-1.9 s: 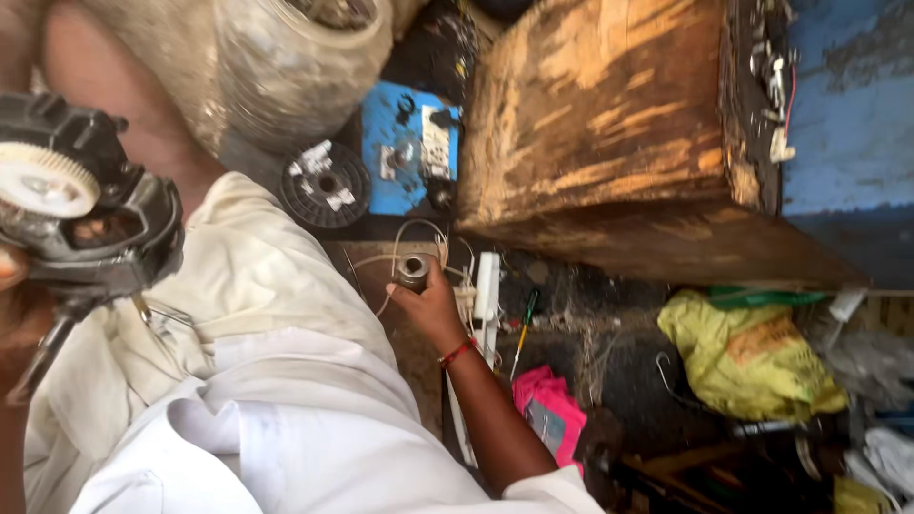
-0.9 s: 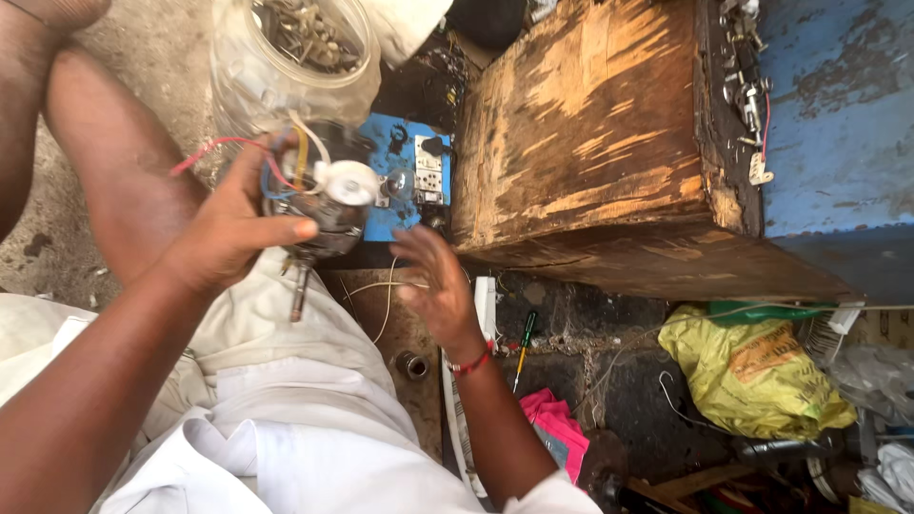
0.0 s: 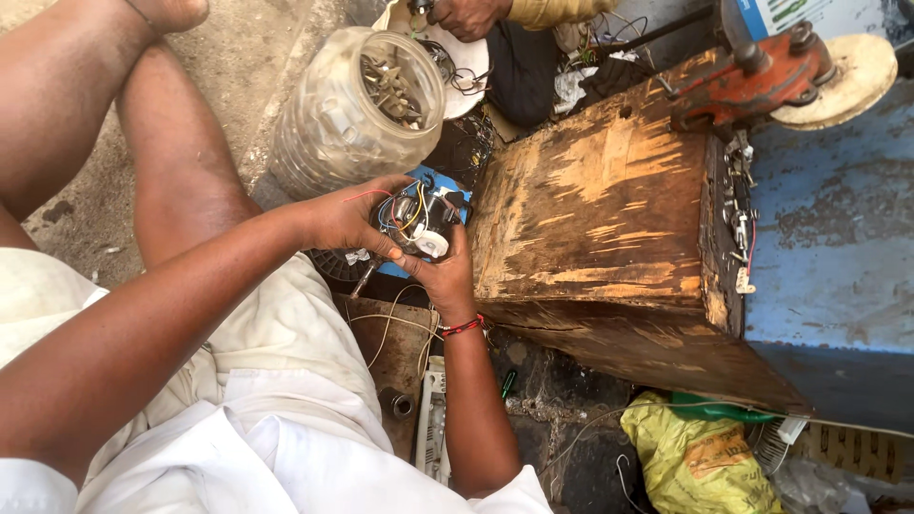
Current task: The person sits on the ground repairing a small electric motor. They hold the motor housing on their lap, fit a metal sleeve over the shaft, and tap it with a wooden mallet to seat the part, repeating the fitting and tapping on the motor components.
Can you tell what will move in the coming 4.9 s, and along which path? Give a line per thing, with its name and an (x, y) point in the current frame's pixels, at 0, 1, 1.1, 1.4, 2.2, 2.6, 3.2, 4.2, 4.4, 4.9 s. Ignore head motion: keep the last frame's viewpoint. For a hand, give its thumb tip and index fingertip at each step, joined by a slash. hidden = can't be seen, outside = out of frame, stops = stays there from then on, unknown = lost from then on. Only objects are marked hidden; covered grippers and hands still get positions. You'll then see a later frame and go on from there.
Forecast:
small electric motor with white gear and coloured wires: (414, 221) (384, 221) (380, 222) (366, 225) (342, 235) (344, 233) (342, 232) (362, 223) stops
cream-handled screwdriver: hidden hidden hidden hidden (346, 364) (346, 364) (345, 376) (509, 297) (503, 277) (461, 238)
left hand: (429, 274)/(455, 166) (402, 263)/(416, 164) (397, 262)/(409, 164) (389, 261)/(393, 161) (362, 271)/(365, 181) (349, 265)/(356, 182) (343, 272)/(353, 186) (371, 260)/(378, 174) stops
right hand: (398, 256)/(430, 206) (367, 253)/(402, 186) (361, 255)/(397, 185) (346, 259)/(383, 185) (417, 338)/(425, 318) (389, 409)/(392, 396) (356, 413)/(355, 408) (557, 304)/(559, 293) (561, 276)/(556, 272) (565, 258)/(508, 252)

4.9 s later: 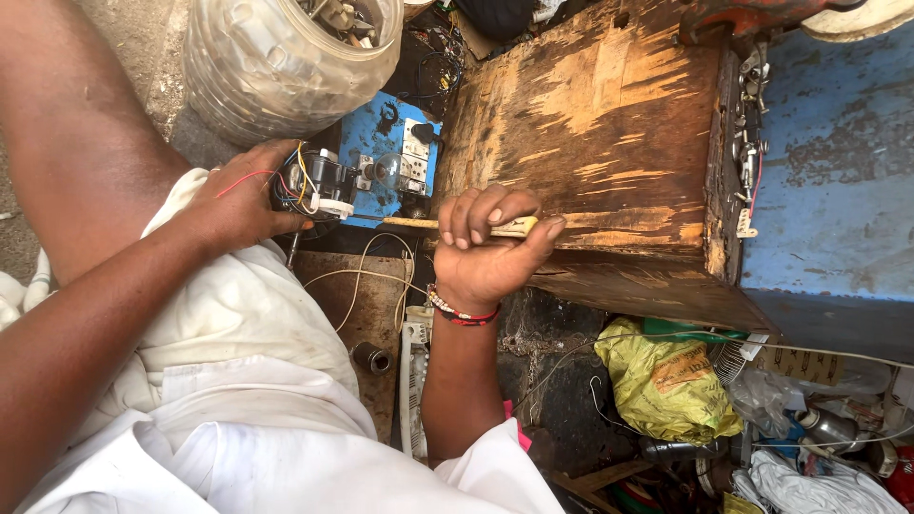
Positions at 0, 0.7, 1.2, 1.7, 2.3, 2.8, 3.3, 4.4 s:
cream-handled screwdriver: (450, 226) (440, 223) (430, 224) (412, 224) (402, 234) (400, 222) (409, 207) (464, 178)
left hand: (333, 228)/(321, 117) (330, 226)/(318, 116) (326, 226)/(316, 117) (328, 223)/(316, 115) (328, 224)/(320, 118) (325, 223)/(322, 125) (327, 223)/(327, 128) (314, 224)/(318, 134)
right hand: (566, 225)/(500, 221) (555, 223)/(488, 224) (544, 229)/(475, 233) (524, 240)/(458, 245) (514, 257)/(454, 258) (516, 240)/(466, 255) (533, 218)/(480, 237) (531, 212)/(526, 203)

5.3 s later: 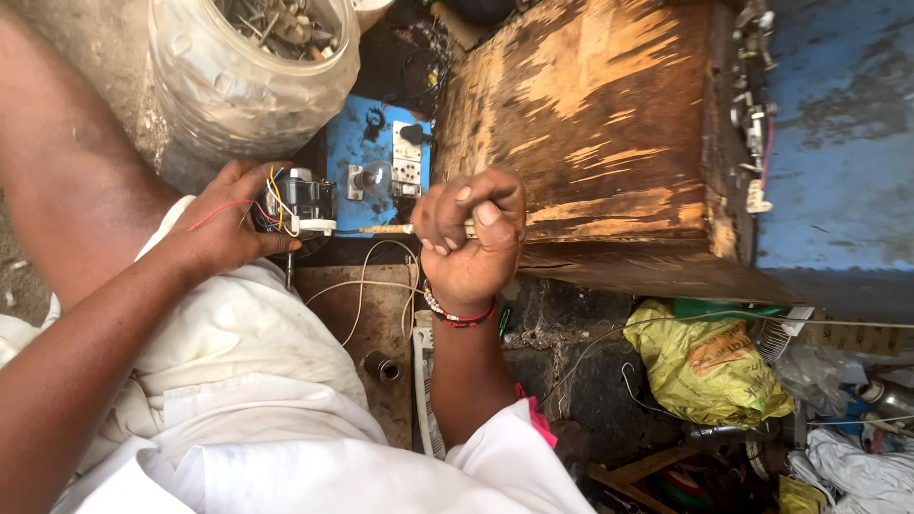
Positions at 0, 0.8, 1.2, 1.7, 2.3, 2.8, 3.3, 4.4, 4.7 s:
small electric motor with white gear and coloured wires: (297, 201) (293, 221) (296, 218) (296, 216) (297, 216) (298, 217) (299, 215) (308, 224) (300, 211)
left hand: (309, 249)/(303, 150) (320, 253)/(309, 144) (316, 253)/(303, 147) (317, 252)/(304, 147) (318, 252)/(305, 148) (318, 253)/(304, 148) (318, 252)/(305, 147) (298, 258)/(251, 148) (278, 283)/(250, 256)
right hand: (484, 207)/(468, 203) (495, 203)/(486, 193) (491, 198)/(481, 190) (483, 195)/(474, 187) (476, 193)/(466, 183) (473, 195)/(463, 186) (472, 193)/(461, 186) (456, 161)/(443, 156) (443, 159)/(430, 153)

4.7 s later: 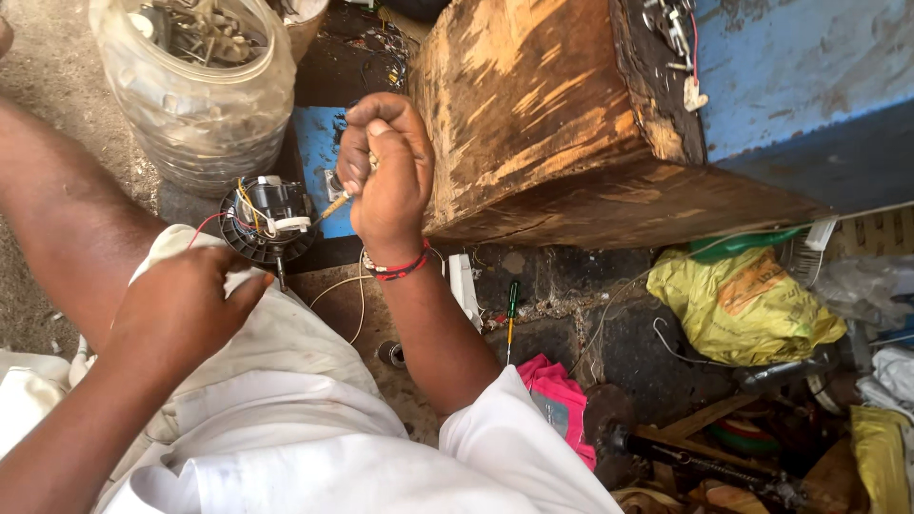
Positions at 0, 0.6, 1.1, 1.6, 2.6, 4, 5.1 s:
hollow metal sleeve: (393, 354) (393, 354) (393, 354) (394, 340) (518, 28) (431, 99) (405, 115)
cream-handled screwdriver: (350, 191) (347, 189) (323, 179) (341, 176) (348, 165) (349, 170) (366, 182)
left hand: (264, 281)/(237, 263) (338, 212)/(336, 201) (320, 208)/(315, 199) (343, 203)/(340, 186) (343, 197)/(338, 186) (346, 196)/(342, 182) (356, 202)/(353, 184)
right hand: (378, 123)/(361, 118) (369, 118)/(346, 113) (399, 279)/(406, 254) (389, 338)/(403, 324) (475, 79)/(485, 14) (459, 122)/(449, 58) (432, 112)/(421, 38)

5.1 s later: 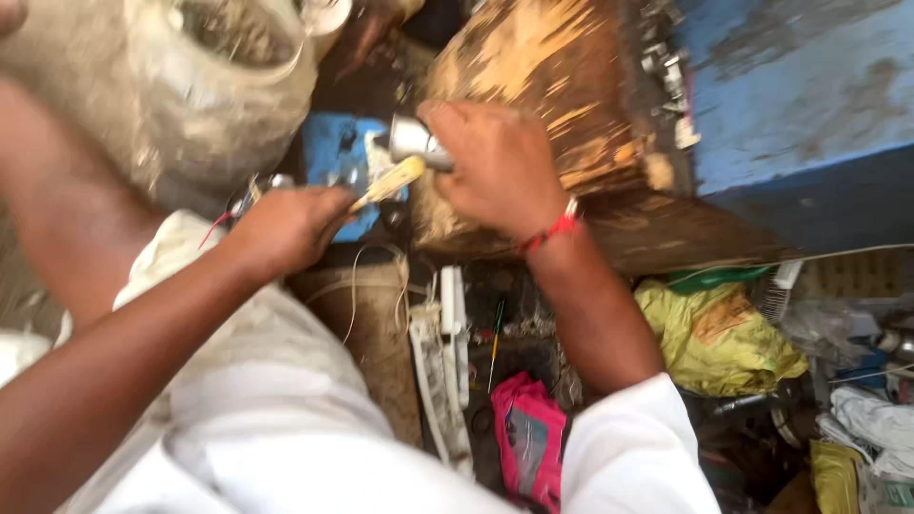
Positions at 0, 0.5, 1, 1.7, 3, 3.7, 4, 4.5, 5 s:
hollow metal sleeve: (421, 143) (527, 103) (563, 191) (551, 193) (579, 123) (795, 74) (450, 131) (650, 72) (767, 78)
cream-handled screwdriver: (366, 198) (364, 181) (358, 161) (359, 166) (364, 182) (360, 181) (373, 199) (358, 178) (365, 177)
right hand: (442, 140)/(439, 71) (482, 139)/(515, 78) (511, 208)/(545, 170) (501, 213)/(535, 174) (509, 150)/(547, 109) (658, 74)/(760, 27) (466, 147)/(474, 84) (551, 106)/(605, 47) (571, 80)/(653, 12)

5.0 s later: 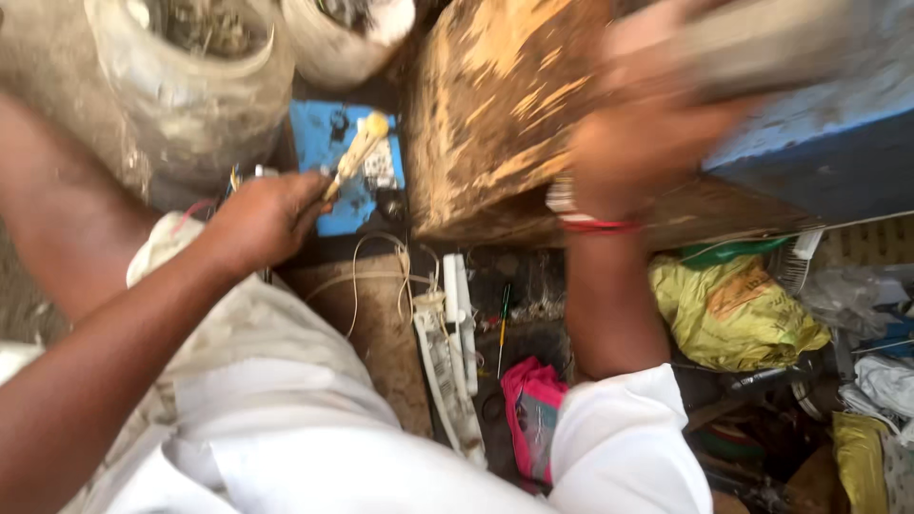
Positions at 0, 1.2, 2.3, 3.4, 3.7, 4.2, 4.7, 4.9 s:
small electric motor with white gear and coloured wires: (246, 186) (246, 186) (273, 199) (273, 194) (274, 196) (278, 194) (275, 186) (276, 184)
hollow metal sleeve: (750, 50) (382, 353) (388, 326) stops
cream-handled screwdriver: (341, 174) (343, 176) (355, 180) (352, 180) (348, 175) (365, 168) (345, 148) (344, 145)
left hand: (333, 209)/(336, 191) (342, 205)/(342, 188) (280, 233)/(277, 160) (284, 230)/(280, 157) (287, 229)/(281, 162) (282, 233)/(280, 172) stops
right hand: (543, 58)/outside (386, 337)/(393, 311) (432, 133)/(402, 140) (426, 139)/(397, 144) (418, 124)/(390, 132) (438, 125)/(414, 135) (415, 109)/(389, 134) (402, 109)/(378, 141)

